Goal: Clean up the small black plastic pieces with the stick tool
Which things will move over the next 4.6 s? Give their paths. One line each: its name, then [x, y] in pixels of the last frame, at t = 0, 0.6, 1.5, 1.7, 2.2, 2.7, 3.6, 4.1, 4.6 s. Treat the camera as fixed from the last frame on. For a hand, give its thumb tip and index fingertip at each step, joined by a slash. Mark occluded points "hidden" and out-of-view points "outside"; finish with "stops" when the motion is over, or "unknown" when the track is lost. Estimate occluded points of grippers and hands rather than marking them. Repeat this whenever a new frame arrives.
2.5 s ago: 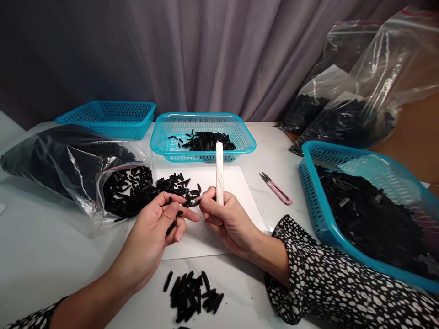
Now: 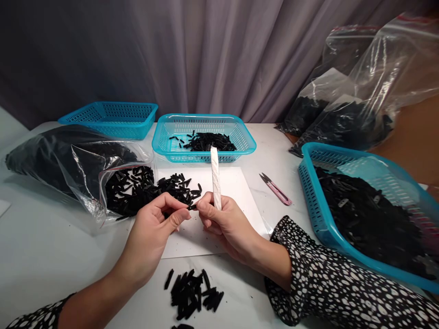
white stick tool: [216, 178] [221, 175] [201, 245] [222, 178] [223, 178] [198, 247] [228, 171] [229, 172] [221, 172]
left hand: [191, 206]/[186, 214] [186, 197]/[189, 198] [186, 199]/[176, 205] [188, 204]/[180, 207] [190, 204]/[185, 212] [186, 202]/[179, 181] [194, 200]/[189, 201] [191, 201]/[190, 200] [192, 201]/[189, 212]
right hand: [195, 201]/[205, 212] [199, 197]/[207, 209] [180, 254]/[185, 263] [192, 201]/[201, 213] [195, 200]/[203, 214] [185, 249]/[181, 255] [196, 197]/[199, 201] [197, 198]/[196, 198] [201, 194]/[203, 200]

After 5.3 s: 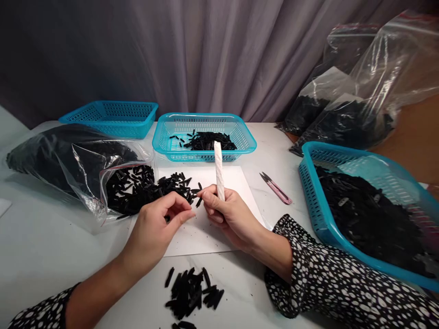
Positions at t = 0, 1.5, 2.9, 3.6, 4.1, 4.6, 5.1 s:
white stick tool: [219, 172] [215, 172] [227, 167] [226, 167] [216, 171] [222, 168] [228, 166]
small black plastic piece: hidden hidden [198, 196] [196, 198] [192, 203] [197, 198] [202, 194]
left hand: [193, 209]/[190, 214] [195, 197]/[182, 187] [203, 224]/[197, 224] [201, 206]/[190, 202] [201, 211]/[187, 204] [188, 215]/[181, 235] [187, 211]/[196, 218]
right hand: [200, 191]/[202, 199] [201, 186]/[208, 198] [203, 190]/[198, 193] [203, 191]/[197, 195] [201, 188]/[214, 204] [200, 192]/[203, 199] [208, 188]/[207, 193]

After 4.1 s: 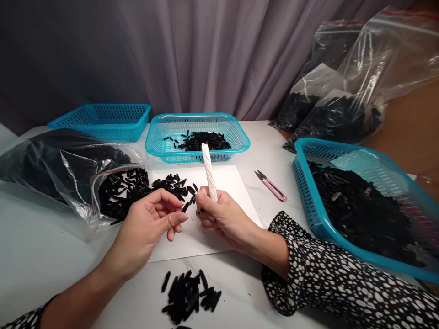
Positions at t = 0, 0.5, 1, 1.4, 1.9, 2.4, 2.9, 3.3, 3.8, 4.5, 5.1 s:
white stick tool: [209, 173] [215, 169] [220, 167] [230, 159] [231, 159] [224, 162] [228, 161] [227, 162] [195, 262] [231, 163] [235, 161]
small black plastic piece: [186, 207] [190, 201] [195, 196] hidden hidden hidden hidden hidden hidden hidden hidden
left hand: [195, 214]/[181, 207] [182, 219]/[176, 240] [182, 214]/[191, 221] [192, 199]/[191, 199] [186, 191]/[191, 197] [190, 187]/[191, 192] [206, 192]/[189, 189] [202, 193]/[188, 190] [181, 198]/[185, 204] [196, 191]/[188, 181] [188, 189]/[203, 189]
right hand: [193, 191]/[208, 206] [193, 195]/[197, 202] [201, 190]/[200, 195] [216, 169]/[224, 188] [210, 170]/[210, 178] [201, 178]/[200, 187] [206, 175]/[202, 190] [202, 180]/[205, 191] [189, 254]/[189, 266] [202, 183]/[201, 190] [205, 185]/[206, 190]

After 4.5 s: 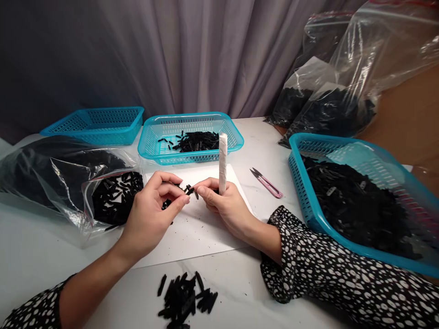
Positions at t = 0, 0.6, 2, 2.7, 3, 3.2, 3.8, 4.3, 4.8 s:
white stick tool: [223, 164] [225, 163] [222, 166] [202, 170] [204, 176] [203, 176] [209, 172] [204, 172] [201, 183]
handful of black plastic pieces: hidden hidden hidden [208, 212] [208, 222] [208, 221] [212, 216] [207, 212] [203, 211]
left hand: [189, 194]/[180, 184] [182, 192]/[198, 191] [182, 194]/[172, 202] [187, 205]/[178, 202] [189, 210]/[180, 208] [188, 210]/[180, 209] [186, 205]/[183, 199] [183, 203]/[175, 203] [181, 201]/[179, 217]
right hand: [194, 186]/[194, 192] [196, 189]/[198, 193] [191, 197]/[191, 197] [195, 193]/[202, 204] [186, 200]/[193, 208] [185, 202]/[192, 208] [190, 197]/[189, 200] [195, 185]/[194, 205] [203, 175]/[192, 199]

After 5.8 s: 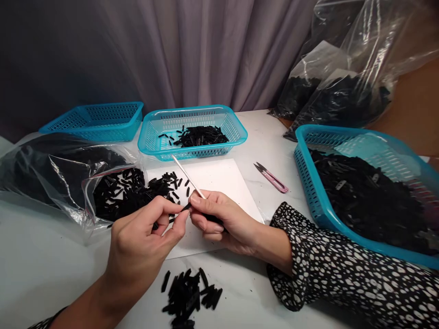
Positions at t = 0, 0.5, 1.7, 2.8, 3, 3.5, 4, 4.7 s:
white stick tool: [189, 178] [194, 173] [204, 170] [206, 168] [206, 168] [206, 168] [191, 182] [203, 172]
left hand: [182, 210]/[180, 220] [182, 208]/[188, 210] [181, 195]/[177, 206] [173, 198]/[178, 196] [174, 195]/[172, 189] [177, 194]/[170, 197] [176, 197]/[167, 189] [174, 206]/[174, 191]
right hand: [188, 197]/[201, 214] [199, 194]/[202, 204] [185, 203]/[188, 203] [191, 191]/[187, 199] [190, 190]/[186, 197] [190, 191]/[186, 198] [178, 216]/[186, 223] [185, 199]/[189, 203]

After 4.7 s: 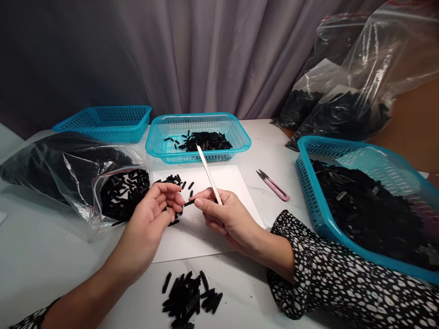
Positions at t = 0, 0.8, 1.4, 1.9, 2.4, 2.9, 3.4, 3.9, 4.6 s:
white stick tool: [210, 175] [214, 172] [202, 183] [210, 178] [210, 178] [212, 178] [201, 186] [202, 193] [212, 182]
small black plastic piece: [189, 203] [194, 199] [191, 205] [188, 211] [188, 211] [188, 210] [184, 227] hidden hidden
small black plastic piece: hidden hidden hidden hidden hidden hidden hidden [179, 196] [190, 207]
left hand: [180, 206]/[181, 192] [178, 196]/[181, 188] [180, 196]/[173, 170] [183, 201]/[195, 198] [188, 206]/[203, 207] [186, 203]/[198, 207] [180, 195]/[187, 196] [180, 190]/[172, 190] [187, 203]/[180, 203]
right hand: [192, 200]/[194, 205] [198, 195]/[197, 197] [186, 211]/[187, 205] [192, 208]/[189, 208] [192, 208]/[188, 207] [194, 206]/[191, 209] [188, 224]/[185, 229] [186, 227]/[189, 229] [191, 211]/[186, 207]

